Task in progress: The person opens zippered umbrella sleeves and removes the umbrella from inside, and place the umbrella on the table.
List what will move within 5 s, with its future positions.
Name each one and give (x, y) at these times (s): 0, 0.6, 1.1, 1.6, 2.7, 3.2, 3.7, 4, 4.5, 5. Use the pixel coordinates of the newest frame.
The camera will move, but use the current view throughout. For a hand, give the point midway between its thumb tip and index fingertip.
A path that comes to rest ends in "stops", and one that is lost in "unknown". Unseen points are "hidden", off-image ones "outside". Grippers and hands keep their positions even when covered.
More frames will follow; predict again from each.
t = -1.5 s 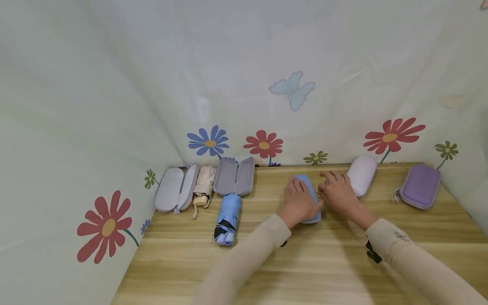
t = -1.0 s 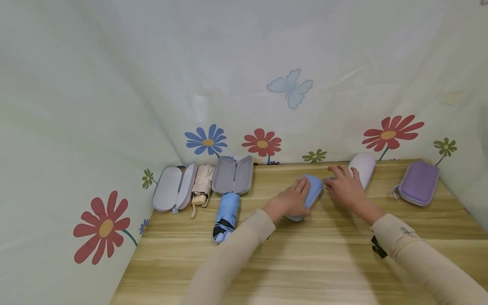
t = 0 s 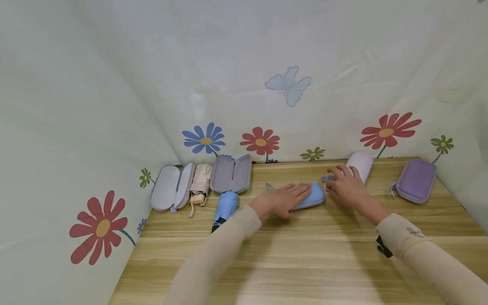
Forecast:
light blue zippered case: (300, 197) (298, 197) (300, 197) (302, 199) (301, 203) (301, 204) (303, 196) (297, 188) (298, 187) (299, 181)
left hand: (298, 201) (289, 182) (291, 185) (288, 183) (294, 183) (300, 197) (294, 192) (292, 184) (299, 186) (293, 171)
right hand: (319, 186) (321, 193) (321, 191) (315, 192) (301, 185) (311, 175) (318, 170) (319, 169) (313, 171) (310, 170)

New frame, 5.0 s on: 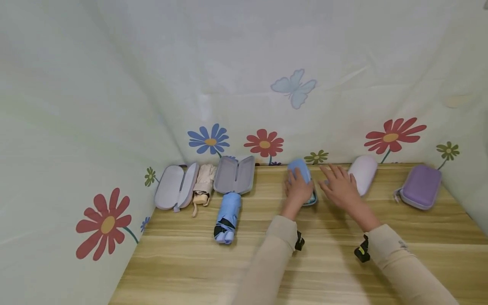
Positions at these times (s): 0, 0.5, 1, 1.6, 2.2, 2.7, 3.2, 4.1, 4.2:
light blue zippered case: (302, 184) (297, 184) (292, 184) (291, 181) stops
left hand: (297, 173) (283, 168) (283, 193) (287, 188) (288, 184) stops
right hand: (314, 173) (316, 172) (313, 174) (308, 175) (299, 171) (296, 167) stops

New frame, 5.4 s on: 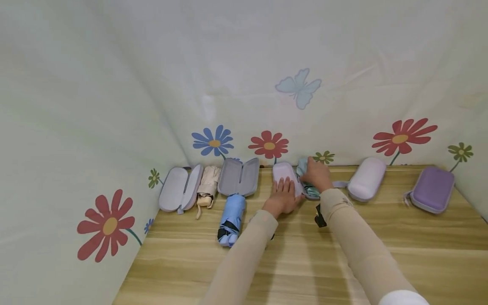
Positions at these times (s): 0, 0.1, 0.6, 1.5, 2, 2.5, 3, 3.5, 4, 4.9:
light blue zippered case: (297, 181) (297, 182) (297, 182) (299, 178) (293, 177) (285, 176) stops
mint green folded umbrella: (308, 178) (308, 178) (317, 172) (324, 230) (312, 227) (304, 223) (299, 221) stops
left hand: (292, 186) (293, 187) (293, 186) (293, 186) (286, 184) (278, 182) (277, 183) (292, 180) (364, 203) (385, 201)
right hand: (299, 169) (300, 169) (307, 164) (311, 217) (301, 215) (293, 213) (290, 211) (335, 183) (381, 181) (408, 186)

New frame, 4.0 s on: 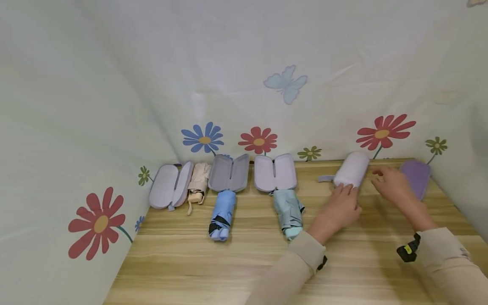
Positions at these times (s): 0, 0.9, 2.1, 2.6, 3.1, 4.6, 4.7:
white capsule-shaped zippered case: (352, 173) (352, 173) (347, 176) (348, 176) (345, 179) (339, 192) (341, 192)
left hand: (348, 195) (368, 193) (352, 175) (345, 173) (345, 178) (346, 189) (346, 190)
right hand: (364, 175) (388, 179) (392, 178) (389, 178) (388, 179) (380, 179) (379, 179)

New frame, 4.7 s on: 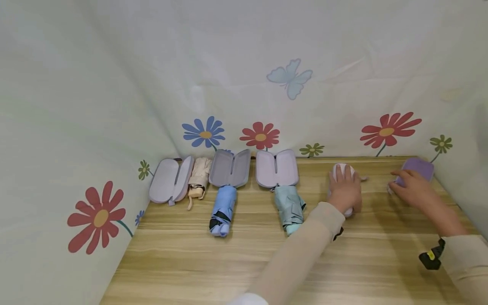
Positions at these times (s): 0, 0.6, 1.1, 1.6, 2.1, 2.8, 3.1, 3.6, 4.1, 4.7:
left hand: (348, 188) (349, 182) (343, 172) (345, 180) (345, 172) (344, 171) (342, 168) (345, 174) stops
right hand: (382, 177) (379, 177) (374, 186) (374, 193) (366, 197) (363, 196) (365, 194) (372, 192) (372, 196) (368, 199)

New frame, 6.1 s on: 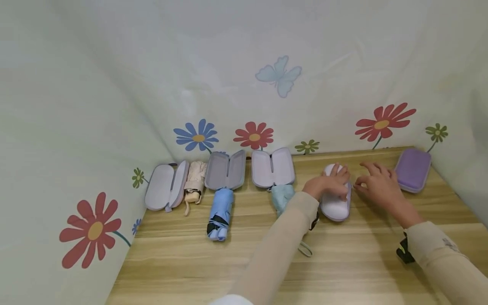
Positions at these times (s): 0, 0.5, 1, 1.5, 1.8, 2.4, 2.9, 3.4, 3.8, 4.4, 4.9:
white capsule-shaped zippered case: (335, 192) (334, 192) (333, 179) (333, 178) (335, 179) (339, 188) (339, 189) (344, 193) stops
left hand: (342, 185) (339, 184) (332, 173) (332, 172) (334, 174) (342, 180) (339, 173) (348, 181) (340, 178) (342, 181) (341, 182)
right hand: (349, 186) (349, 182) (354, 184) (360, 179) (364, 180) (362, 185) (364, 190) (351, 186) (349, 186) (346, 181) (346, 179)

